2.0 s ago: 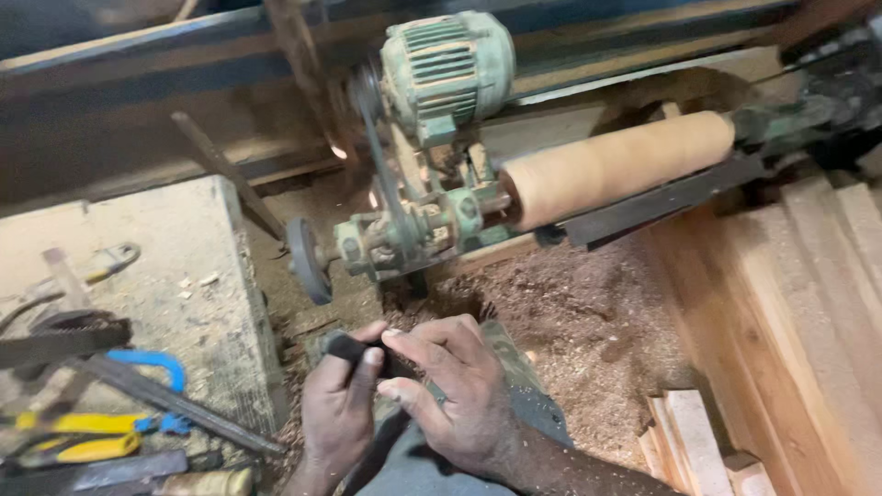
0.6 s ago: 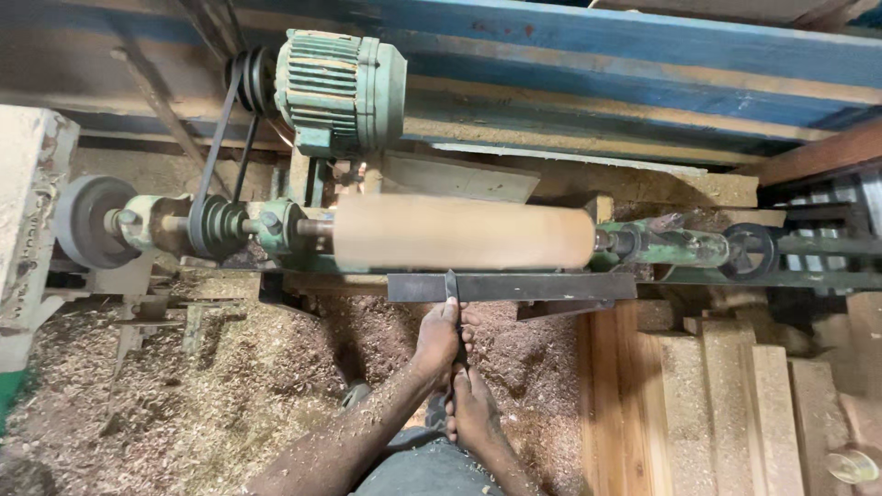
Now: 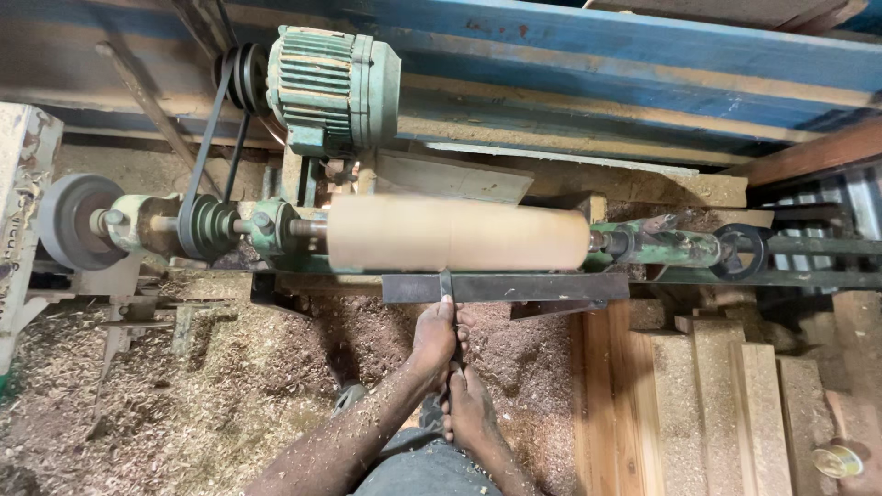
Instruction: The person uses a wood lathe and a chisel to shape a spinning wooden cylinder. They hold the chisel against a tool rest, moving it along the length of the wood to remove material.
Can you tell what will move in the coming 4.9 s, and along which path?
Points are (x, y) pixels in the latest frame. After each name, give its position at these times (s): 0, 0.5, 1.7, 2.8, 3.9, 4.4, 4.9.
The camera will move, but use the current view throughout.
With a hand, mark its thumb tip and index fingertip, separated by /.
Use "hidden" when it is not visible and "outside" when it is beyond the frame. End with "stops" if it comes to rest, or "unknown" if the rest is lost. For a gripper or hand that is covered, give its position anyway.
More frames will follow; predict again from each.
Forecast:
dark metal chisel: (455, 353) (462, 353) (460, 351) (451, 353) (469, 351) (472, 347) (470, 343)
right hand: (458, 374)/(449, 386) (464, 373)/(453, 385) (464, 373)/(452, 379) (449, 371)/(442, 382) (474, 368)/(462, 388) (475, 364)/(465, 371) (475, 359)/(462, 362)

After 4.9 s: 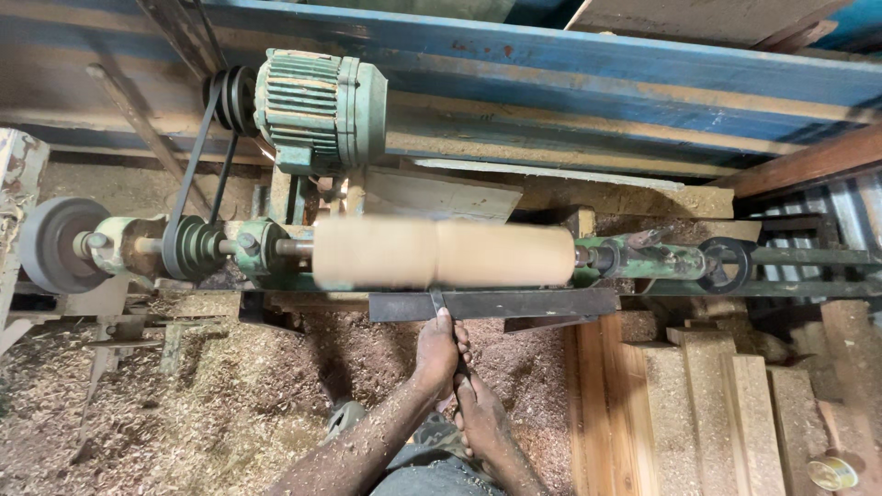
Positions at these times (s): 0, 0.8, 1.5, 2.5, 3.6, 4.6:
dark metal chisel: (458, 364) (455, 365) (470, 377) (474, 377) (466, 372) (473, 375)
left hand: (441, 310)/(459, 329) (439, 310)/(458, 330) (466, 319)/(477, 344) (463, 320)/(481, 337) (450, 316)/(470, 333) (471, 317)/(489, 336)
right hand: (463, 380)/(450, 383) (460, 379)/(449, 384) (472, 395)/(458, 407) (477, 393)/(465, 406) (473, 389)/(462, 402) (472, 394)/(461, 410)

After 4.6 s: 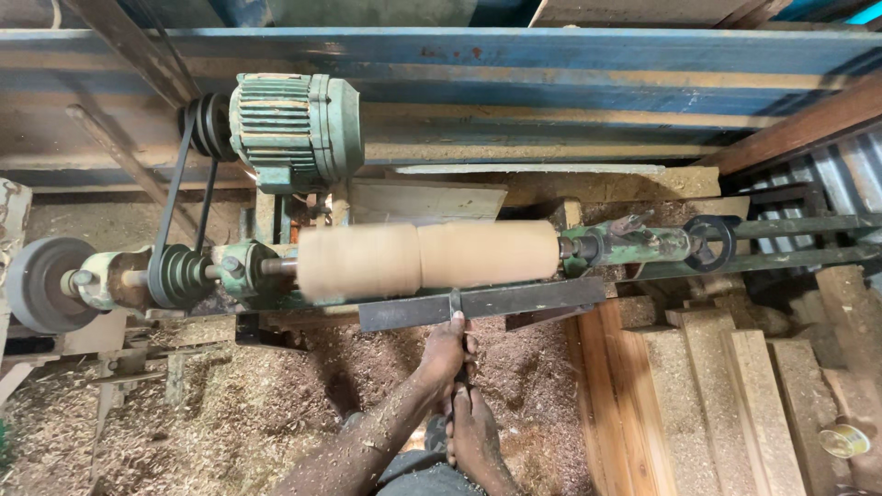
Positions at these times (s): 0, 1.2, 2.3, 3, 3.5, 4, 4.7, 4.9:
left hand: (455, 315)/(473, 331) (448, 309)/(467, 329) (433, 309)/(455, 326) (429, 311)/(450, 333) (431, 311)/(449, 327) (439, 316)/(456, 328) (451, 320)/(469, 330) (447, 316)/(466, 331)
right hand: (462, 391)/(453, 408) (462, 383)/(453, 401) (456, 377)/(445, 383) (553, 337)/(546, 327) (691, 218)/(701, 214) (552, 352)/(543, 353) (456, 394)/(443, 405) (456, 392)/(444, 405)

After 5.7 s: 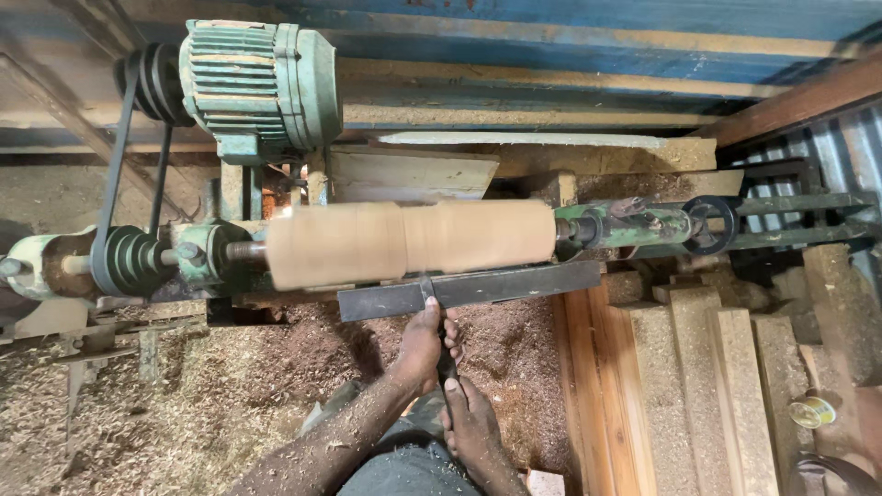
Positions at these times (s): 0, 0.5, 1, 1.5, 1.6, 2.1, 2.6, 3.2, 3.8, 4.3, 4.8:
dark metal chisel: (445, 361) (441, 358) (441, 356) (440, 356) (441, 359) (436, 360) (434, 359) (436, 360) (442, 360) (431, 360) (423, 363)
left hand: (429, 303)/(453, 317) (421, 303)/(446, 318) (415, 304)/(444, 317) (420, 302)/(447, 317) (423, 301)/(448, 318) (432, 300)/(452, 320) (440, 299)/(455, 322) (435, 298)/(448, 325) (429, 299)/(450, 320) (408, 309)/(427, 321) (405, 306)/(423, 319)
right hand: (450, 382)/(438, 390) (453, 377)/(442, 392) (454, 373)/(442, 387) (451, 376)/(440, 392) (449, 379)/(436, 389) (435, 385)/(425, 381) (432, 382)/(417, 391) (436, 382)/(421, 390) (449, 379)/(435, 392) (444, 384)/(448, 359) (431, 388)/(435, 360)

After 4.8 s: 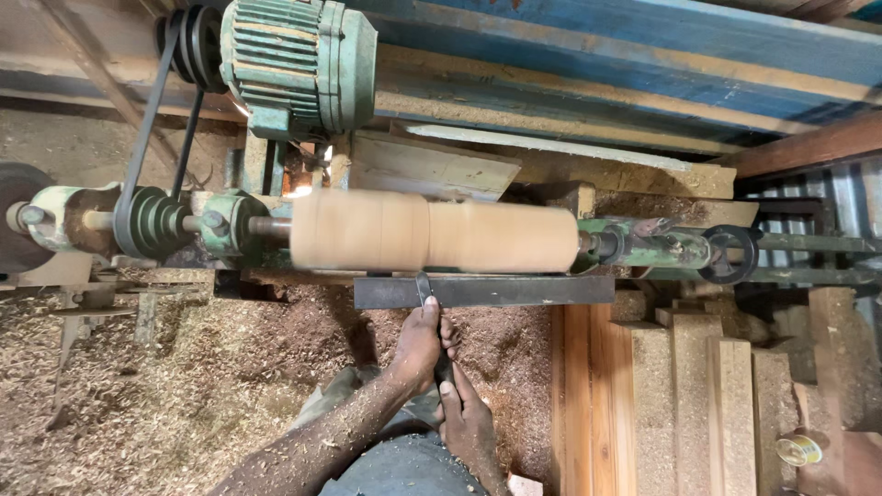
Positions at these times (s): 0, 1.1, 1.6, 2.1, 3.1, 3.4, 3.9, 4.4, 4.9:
dark metal chisel: (441, 358) (445, 356) (442, 357) (443, 360) (459, 358) (458, 358) (461, 357) (465, 354) (465, 351)
left hand: (429, 299)/(445, 314) (436, 295)/(450, 321) (436, 298)/(452, 320) (449, 301)/(460, 322) (463, 298)/(478, 319) (458, 297)/(475, 319) (454, 298)/(473, 317) (452, 295)/(473, 315) (445, 293)/(471, 313)
right hand: (447, 384)/(451, 357) (446, 383)/(453, 355) (441, 384)/(434, 377) (441, 384)/(431, 380) (456, 384)/(459, 366) (457, 384)/(459, 363) (467, 382)/(468, 361) (473, 379)/(471, 356) (474, 368)/(468, 348)

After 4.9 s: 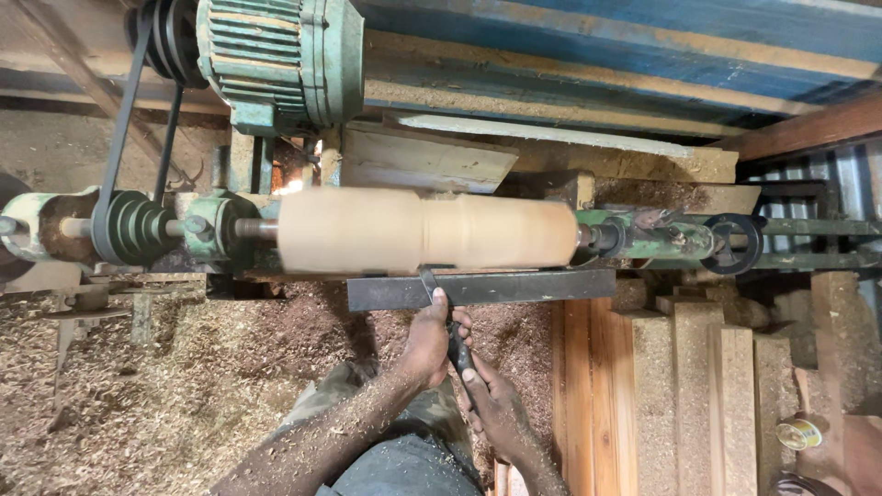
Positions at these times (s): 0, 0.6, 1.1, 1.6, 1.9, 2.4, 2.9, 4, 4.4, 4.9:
left hand: (437, 291)/(463, 311) (435, 292)/(461, 316) (440, 295)/(463, 316) (450, 296)/(468, 318) (450, 295)/(466, 317) (454, 294)/(466, 317) (454, 295)/(467, 319) (448, 292)/(470, 313) (442, 291)/(470, 312) (438, 291)/(468, 316)
right hand: (467, 368)/(461, 347) (469, 366)/(463, 344) (459, 379)/(457, 354) (449, 384)/(450, 359) (441, 383)/(446, 360) (439, 382)/(432, 373) (440, 382)/(431, 373) (466, 376)/(459, 361) (469, 368)/(458, 357) (468, 365)/(456, 355)

